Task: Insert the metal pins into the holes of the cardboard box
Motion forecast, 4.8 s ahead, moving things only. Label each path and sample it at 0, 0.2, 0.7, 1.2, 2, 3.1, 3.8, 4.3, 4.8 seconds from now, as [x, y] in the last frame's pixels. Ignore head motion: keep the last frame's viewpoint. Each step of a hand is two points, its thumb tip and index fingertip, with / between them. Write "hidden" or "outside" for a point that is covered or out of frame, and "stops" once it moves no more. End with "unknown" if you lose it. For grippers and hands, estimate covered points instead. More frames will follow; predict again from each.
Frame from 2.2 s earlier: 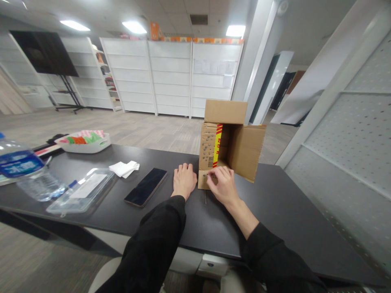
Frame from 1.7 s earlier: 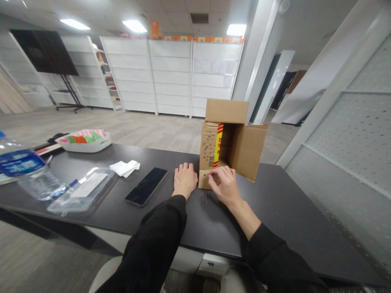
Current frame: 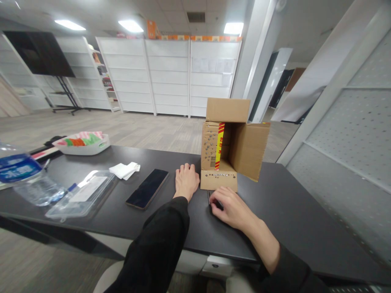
right hand: [215, 205]/[213, 207] [216, 205]/[212, 207] [214, 206]/[210, 207] [213, 206]/[206, 205] [211, 205]/[206, 207] [212, 203]/[208, 203] [213, 201]/[208, 202] [213, 201]/[208, 202] [214, 197]/[209, 198]

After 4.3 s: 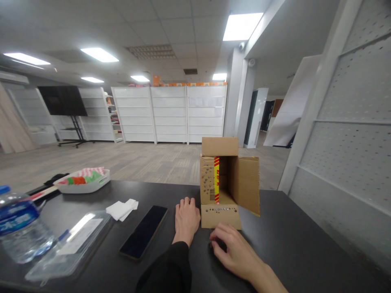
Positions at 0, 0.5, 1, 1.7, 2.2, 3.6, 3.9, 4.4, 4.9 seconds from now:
right hand: [217, 243]/[211, 245] [217, 238]/[212, 240] [216, 224]/[211, 223] [216, 217]/[211, 211] [215, 217]/[212, 210] [217, 215]/[215, 211] [217, 214]/[215, 212] [218, 212]/[215, 211] [217, 210]/[215, 211]

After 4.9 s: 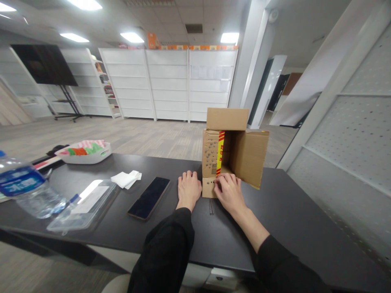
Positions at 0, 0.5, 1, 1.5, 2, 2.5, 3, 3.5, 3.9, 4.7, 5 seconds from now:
thin metal pin: [215, 182] [215, 182] [214, 183] [213, 182] [213, 183] [214, 183] [215, 182] [215, 187] [215, 198] [213, 207] [213, 206]
right hand: [217, 183]/[215, 184] [218, 183]/[216, 183] [217, 185]/[215, 186] [216, 186]/[214, 185] [218, 186]/[214, 185] [217, 184]/[214, 184] [217, 183]/[215, 182] [218, 189]/[217, 189] [220, 200]/[220, 201] [217, 210]/[216, 212] [217, 212]/[215, 215]

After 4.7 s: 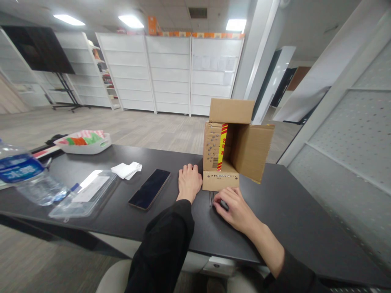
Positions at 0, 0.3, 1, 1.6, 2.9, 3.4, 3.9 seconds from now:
right hand: [216, 202]/[216, 205] [216, 205]/[214, 207] [217, 207]/[212, 208] [215, 208]/[209, 205] [213, 206]/[209, 206] [219, 190]/[216, 189] [219, 175]/[217, 175]

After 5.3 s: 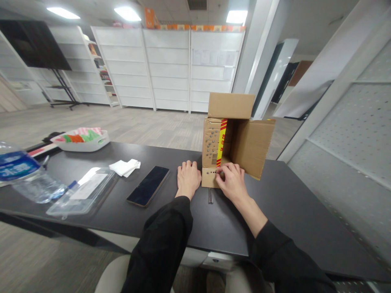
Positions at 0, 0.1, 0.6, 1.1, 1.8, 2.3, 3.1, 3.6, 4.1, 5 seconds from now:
thin metal pin: [216, 172] [216, 172] [217, 172] [216, 172] [216, 172] [216, 172] [216, 171] [218, 169] [219, 173] [214, 198]
right hand: [219, 174]/[218, 174] [219, 174]/[218, 174] [219, 174]/[218, 173] [219, 174]/[218, 174] [219, 173]/[218, 173] [218, 175]/[218, 175] [218, 175]/[216, 175] [220, 172]/[219, 173] [221, 176]/[220, 175] [218, 203]/[217, 205]

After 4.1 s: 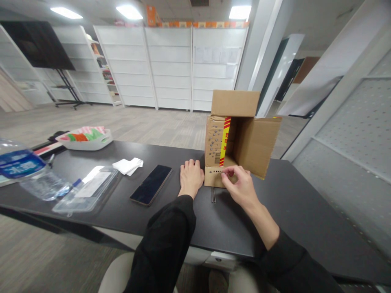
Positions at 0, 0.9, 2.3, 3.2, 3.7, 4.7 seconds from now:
thin metal pin: [222, 173] [217, 198] stops
right hand: [224, 175]/[223, 175] [221, 202]/[220, 204] [218, 205]/[216, 205] [220, 195]/[219, 197] [228, 172]/[226, 171] [223, 172]/[222, 172]

